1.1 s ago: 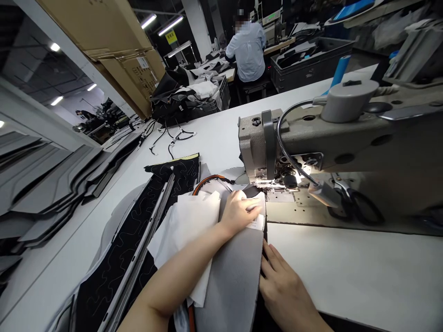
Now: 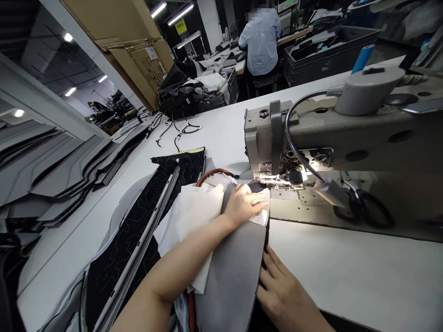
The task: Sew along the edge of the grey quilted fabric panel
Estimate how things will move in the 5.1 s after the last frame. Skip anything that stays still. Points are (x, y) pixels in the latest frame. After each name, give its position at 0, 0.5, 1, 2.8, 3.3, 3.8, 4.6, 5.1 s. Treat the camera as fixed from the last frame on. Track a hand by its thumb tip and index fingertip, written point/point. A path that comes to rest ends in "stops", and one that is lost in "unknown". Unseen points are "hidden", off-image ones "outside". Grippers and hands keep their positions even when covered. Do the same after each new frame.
grey and black quilted fabric panel: (192, 249) (195, 249) (193, 245) (152, 257) (163, 244) (170, 259) (197, 227) (203, 217)
left hand: (265, 202)/(264, 196) (264, 197)/(265, 195) (272, 260)/(267, 213) (181, 309)/(177, 270) (173, 237)/(178, 222) (192, 224)/(196, 220) (260, 238)/(265, 211) (269, 229)/(270, 200)
right hand: (254, 284)/(250, 284) (256, 282)/(249, 279) (242, 312)/(227, 302) unknown

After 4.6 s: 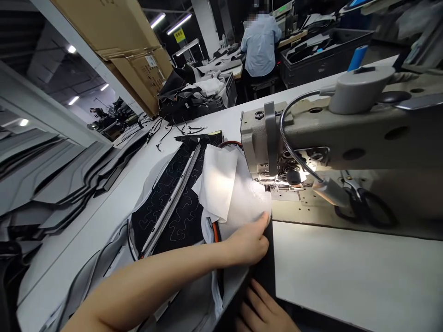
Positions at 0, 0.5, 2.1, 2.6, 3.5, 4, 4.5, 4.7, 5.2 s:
grey and black quilted fabric panel: (197, 231) (203, 221) (205, 211) (194, 221) (192, 215) (195, 216) (200, 213) (203, 210) (210, 207)
left hand: (261, 241)/(266, 213) (270, 231)/(270, 202) (268, 230)/(271, 199) (252, 250)/(263, 215) (259, 225)/(265, 197) (251, 230)/(263, 204) (255, 225)/(263, 198) (256, 218)/(263, 196) (257, 220)/(266, 197)
right hand: (235, 319)/(234, 316) (250, 294)/(243, 295) (219, 274)/(209, 258) (219, 303)/(210, 295) (230, 275)/(219, 269) (259, 276)/(246, 266) (270, 263)/(255, 249) (275, 255)/(259, 241) (276, 236)/(262, 227)

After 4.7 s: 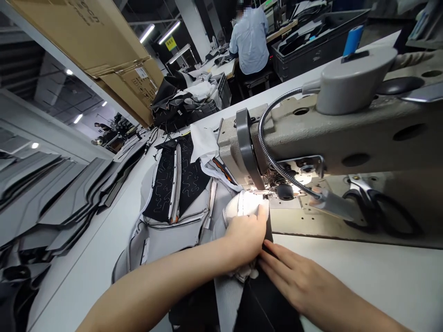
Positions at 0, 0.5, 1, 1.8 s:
grey and black quilted fabric panel: (196, 229) (202, 225) (201, 228) (190, 239)
left hand: (254, 233)/(262, 205) (255, 235)/(264, 207) (255, 230)/(264, 207) (256, 234)/(259, 224)
right hand: (278, 278)/(259, 260) (277, 255)/(262, 243) (284, 254)/(262, 242) (287, 260)/(258, 248)

